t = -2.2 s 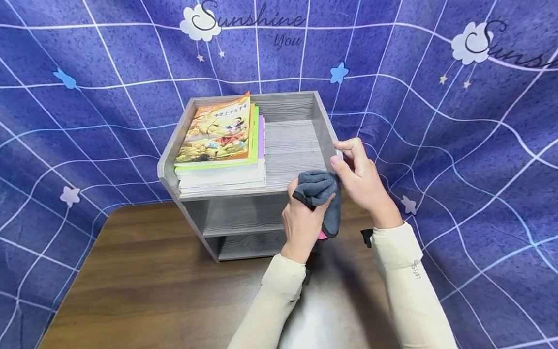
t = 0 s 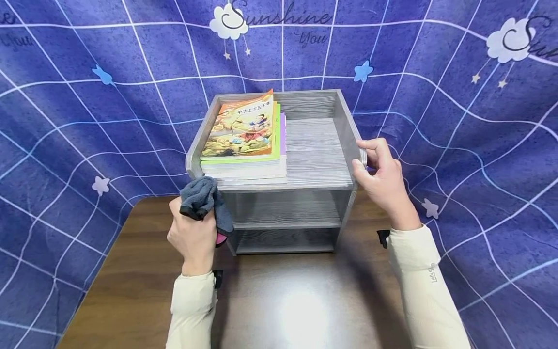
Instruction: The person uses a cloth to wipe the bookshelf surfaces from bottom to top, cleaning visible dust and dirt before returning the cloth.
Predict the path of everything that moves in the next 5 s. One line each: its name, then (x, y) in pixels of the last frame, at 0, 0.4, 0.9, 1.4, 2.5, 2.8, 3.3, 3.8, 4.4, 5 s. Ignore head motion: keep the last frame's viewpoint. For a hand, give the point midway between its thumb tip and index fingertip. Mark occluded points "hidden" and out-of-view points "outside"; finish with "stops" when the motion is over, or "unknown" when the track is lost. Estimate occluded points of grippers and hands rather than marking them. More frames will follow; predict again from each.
dark gray and pink cloth: (206, 202) (277, 227) (334, 231) (333, 231) (287, 234) (261, 235) (224, 239) (290, 249) (316, 252) (315, 250)
left hand: (192, 200) (267, 220) (323, 228) (322, 229) (274, 232) (247, 234) (208, 240) (276, 252) (323, 254) (320, 250)

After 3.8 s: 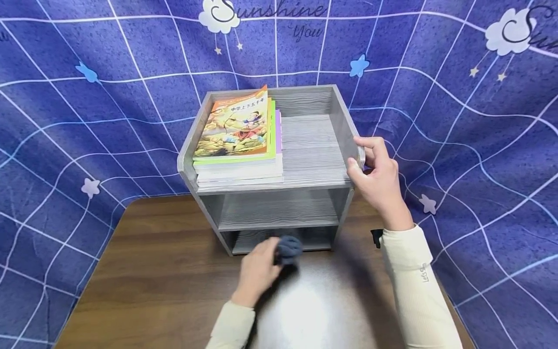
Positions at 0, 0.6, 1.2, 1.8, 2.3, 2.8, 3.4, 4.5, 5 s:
dark gray and pink cloth: (288, 249) (313, 251) (313, 249) (298, 249) (264, 254) (237, 259) (222, 260) (247, 288) (292, 293)
left hand: (273, 252) (321, 253) (318, 249) (301, 251) (269, 251) (244, 253) (225, 256) (241, 271) (291, 279)

